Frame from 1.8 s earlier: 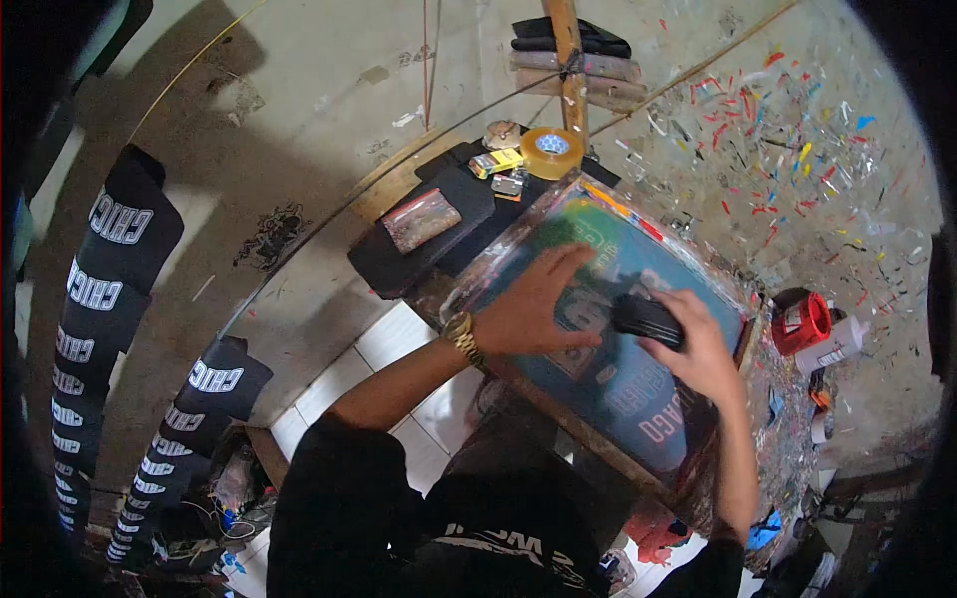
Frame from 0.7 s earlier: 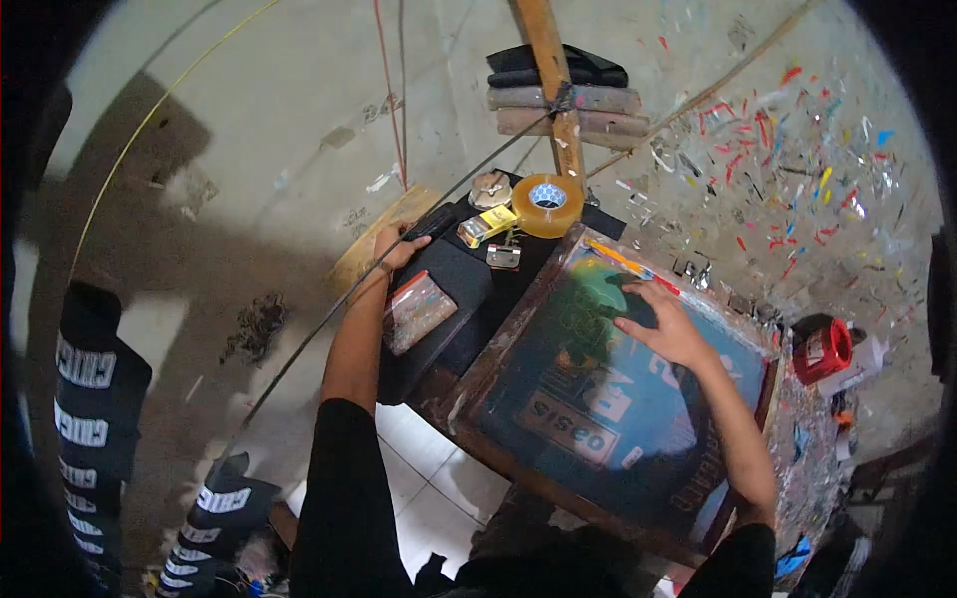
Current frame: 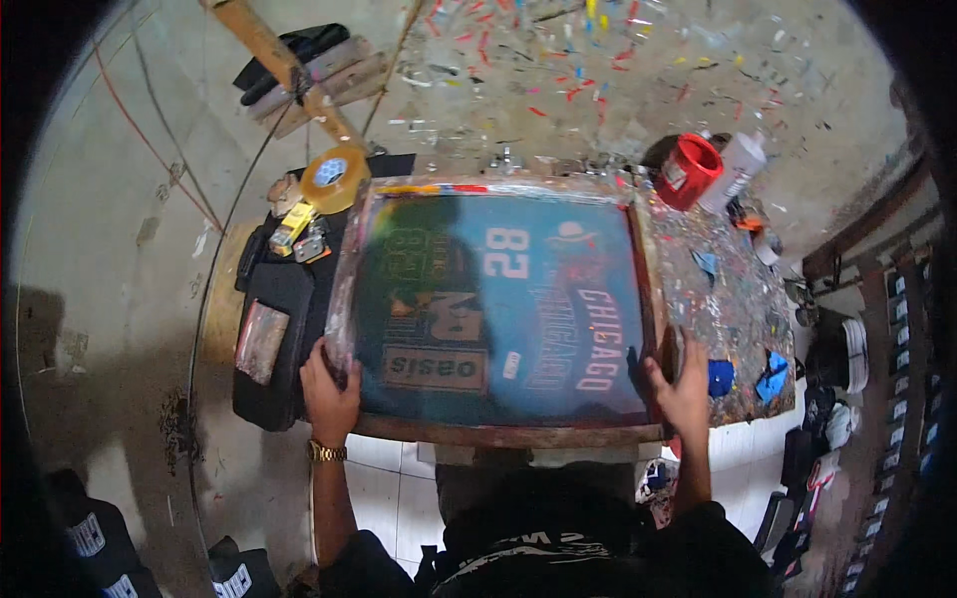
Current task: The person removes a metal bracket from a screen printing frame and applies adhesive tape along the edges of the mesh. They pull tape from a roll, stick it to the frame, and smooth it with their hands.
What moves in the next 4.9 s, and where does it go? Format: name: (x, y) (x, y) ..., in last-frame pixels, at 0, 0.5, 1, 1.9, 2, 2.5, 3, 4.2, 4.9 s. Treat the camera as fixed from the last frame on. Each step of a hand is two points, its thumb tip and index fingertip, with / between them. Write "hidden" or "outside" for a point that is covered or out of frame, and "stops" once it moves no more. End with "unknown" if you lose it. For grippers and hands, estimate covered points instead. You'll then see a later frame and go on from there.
ink-stained squeegee with red edge: (260, 341) (260, 341) (260, 341) (260, 341) (260, 341) (260, 341) (279, 335) hidden hidden
left hand: (352, 361)/(330, 350) (332, 348)/(316, 347) (330, 351)/(316, 353) (328, 327)/(306, 315) (304, 329)/(277, 317) (258, 406)/(264, 397) (258, 409)/(258, 406) (261, 395)/(248, 395) (262, 413)/(253, 408)
right hand: (654, 360)/(683, 327) (651, 374)/(667, 329) (649, 379)/(656, 336) (508, 262)/(499, 213) (411, 221)/(402, 186) (256, 290)/(266, 270) (317, 351)/(278, 296) (317, 281)/(313, 243) (257, 305)/(291, 278)

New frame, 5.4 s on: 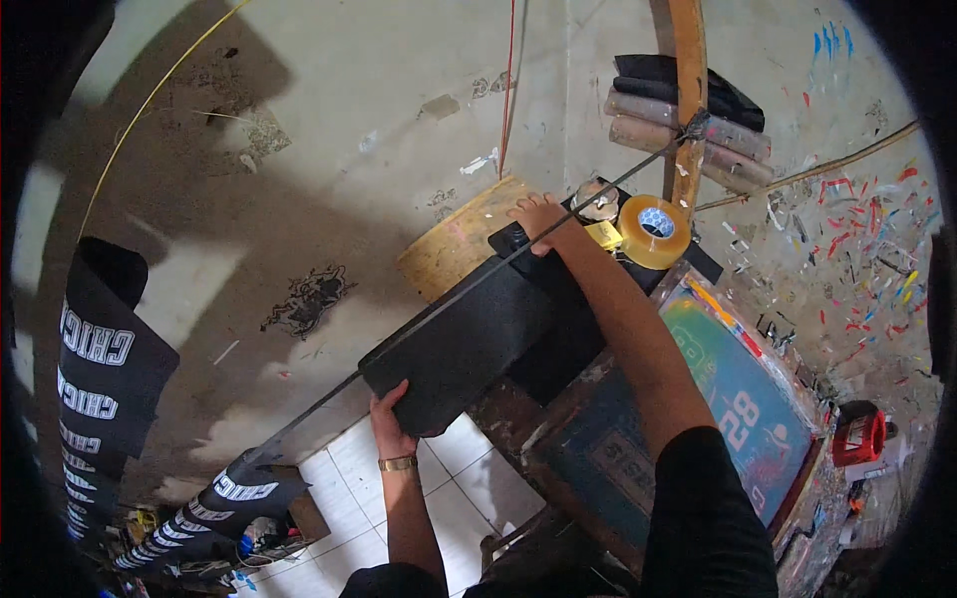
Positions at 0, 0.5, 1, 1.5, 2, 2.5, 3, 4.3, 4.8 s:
wooden screen printing frame: (685, 422) (685, 422) (685, 422) (685, 422) (685, 422) (685, 422) (685, 422) (680, 455) (666, 435)
metal hinge bracket: (610, 280) (610, 280) (610, 280) (610, 280) (610, 280) hidden hidden (805, 445) (793, 581)
small black case: (511, 239) (510, 218) (513, 213) (524, 213) stops
stack of black fabric pieces: (461, 344) (458, 326) (461, 319) (461, 317) (461, 313) (461, 299) (465, 302) (477, 309) (477, 309)
left hand: (404, 383)/(394, 367) (402, 362)/(398, 349) (403, 347)/(403, 339) (407, 344)/(407, 333) (410, 340)/(406, 327) (421, 352)/(379, 323) (414, 330)/(407, 318) (620, 359)/(602, 323) (585, 329)/(565, 318)
right hand: (543, 244)/(516, 217) (524, 236)/(527, 210) (518, 230)/(531, 207) (490, 255)/(524, 249) (491, 263)/(504, 261) (526, 268)/(536, 229) (503, 251)/(507, 249) (822, 453)/(809, 430) (778, 590)/(779, 591)

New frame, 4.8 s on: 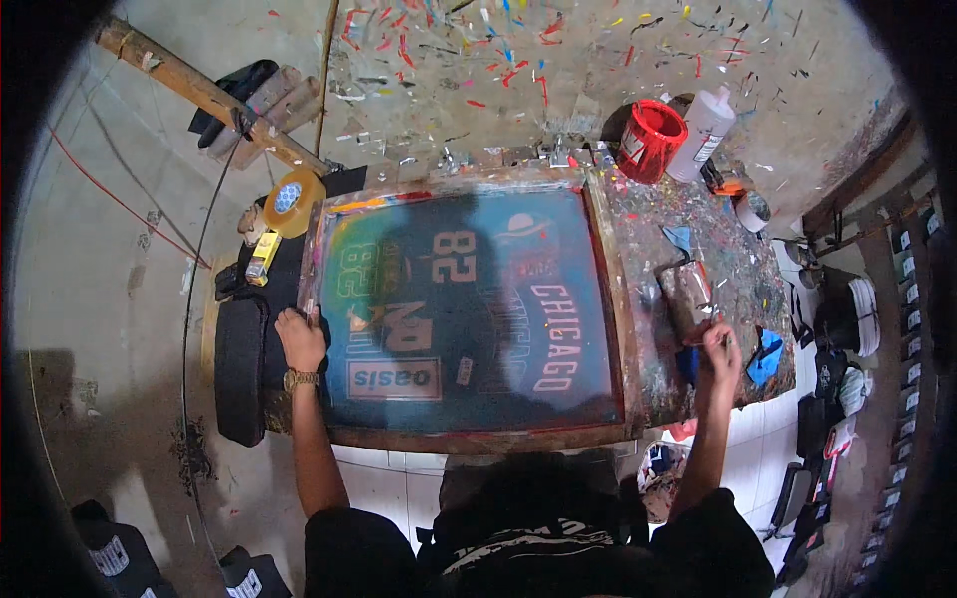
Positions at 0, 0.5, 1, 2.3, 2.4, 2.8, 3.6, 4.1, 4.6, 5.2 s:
metal hinge bracket: (712, 317) (644, 357) (643, 352) (654, 337) (654, 313) (621, 248) (510, 186) stops
left hand: (314, 309)/(299, 316) (313, 310)/(298, 315) (314, 309)/(299, 314) (525, 198)/(498, 171) (528, 199)/(502, 173) (512, 196)/(490, 175) (503, 193)/(496, 157) (493, 198)/(495, 170) stops
right hand: (704, 337)/(709, 335) (613, 352)/(640, 346) (619, 354)/(639, 342) (633, 335)/(645, 325) (643, 324)/(658, 308) (608, 260)/(611, 249) (493, 155)/(517, 158) (492, 156)/(520, 166) (495, 155)/(516, 165) (512, 96)/(521, 110)

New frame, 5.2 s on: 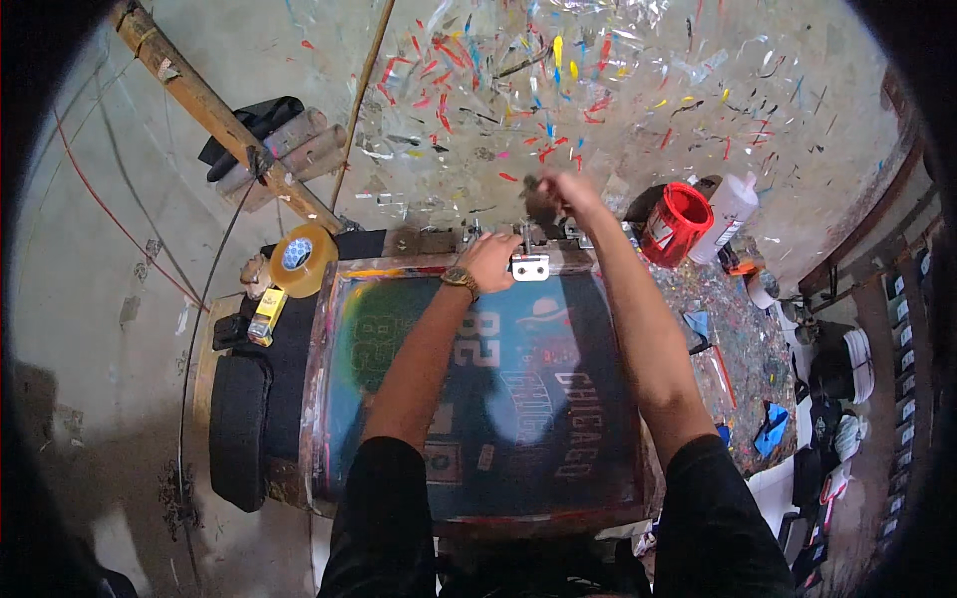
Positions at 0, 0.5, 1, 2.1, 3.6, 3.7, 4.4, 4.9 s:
right hand: (542, 170)/(551, 186) (517, 224)/(520, 214) (515, 223)/(526, 229) (527, 229)/(527, 227) (512, 230)/(521, 218) (508, 226)/(526, 222) (520, 218)/(542, 235) (526, 219)/(543, 237)

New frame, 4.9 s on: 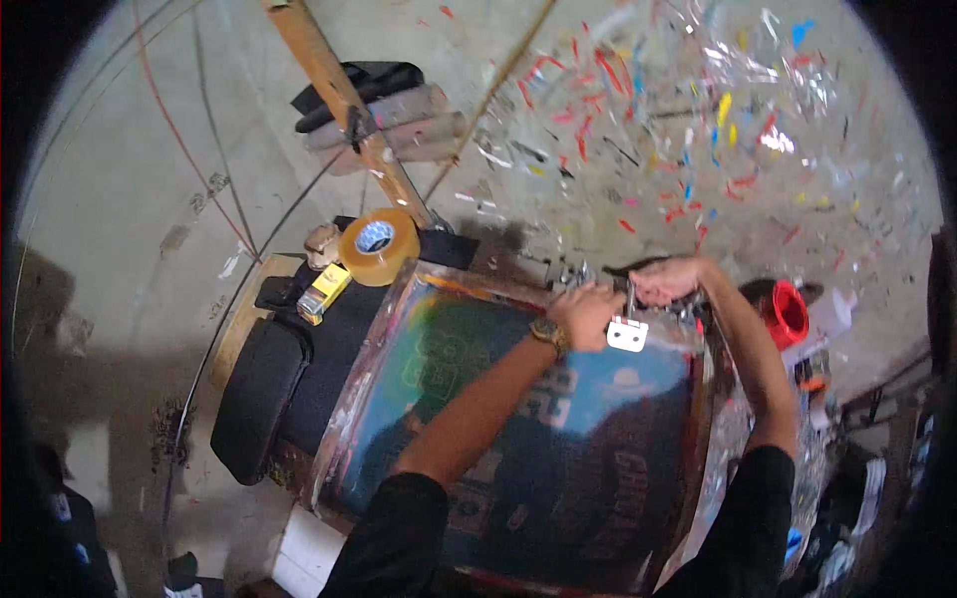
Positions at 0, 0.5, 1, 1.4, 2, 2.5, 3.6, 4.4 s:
wooden screen printing frame: (523, 431) (523, 431) (523, 431) (523, 431) (515, 422) (638, 267) (652, 236) (528, 433)
left hand: (601, 335)/(615, 303) (608, 334)/(617, 304) (603, 336)/(616, 303) (592, 341)/(605, 294) (454, 580)/(440, 538) (500, 321)/(443, 181) (585, 101)/outside (451, 572)/(430, 555)
right hand: (627, 272)/(638, 296) (632, 276)/(652, 292) (617, 278)/(651, 297) (695, 370)/(711, 348) (662, 576)/(674, 570) (666, 336)/(699, 331) (652, 299)/(686, 314) (668, 575)/(661, 548)

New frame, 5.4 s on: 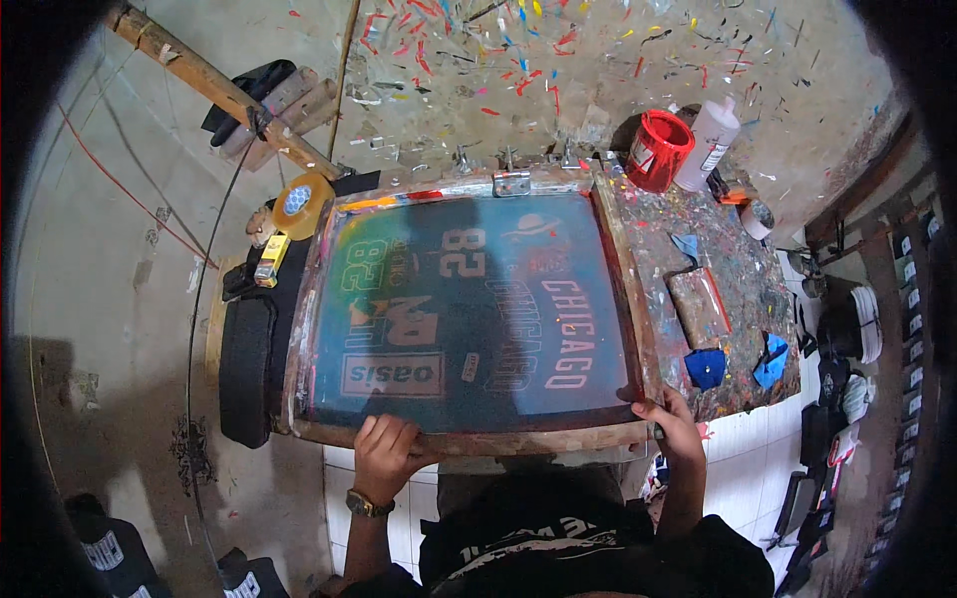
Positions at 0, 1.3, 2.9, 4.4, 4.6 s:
roll of clear yellowish tape: (302, 205) (295, 205) (507, 438) (481, 407) (493, 404)
left hand: (442, 454)/(414, 436) (314, 227)/(300, 205) (518, 502)/(498, 466) (540, 463)/(516, 415) (532, 471)/(514, 430)
right hand: (635, 405)/(632, 381) (656, 328)/(656, 321) (818, 445)/(857, 393) (504, 436)/(514, 392) (509, 443)/(511, 390)

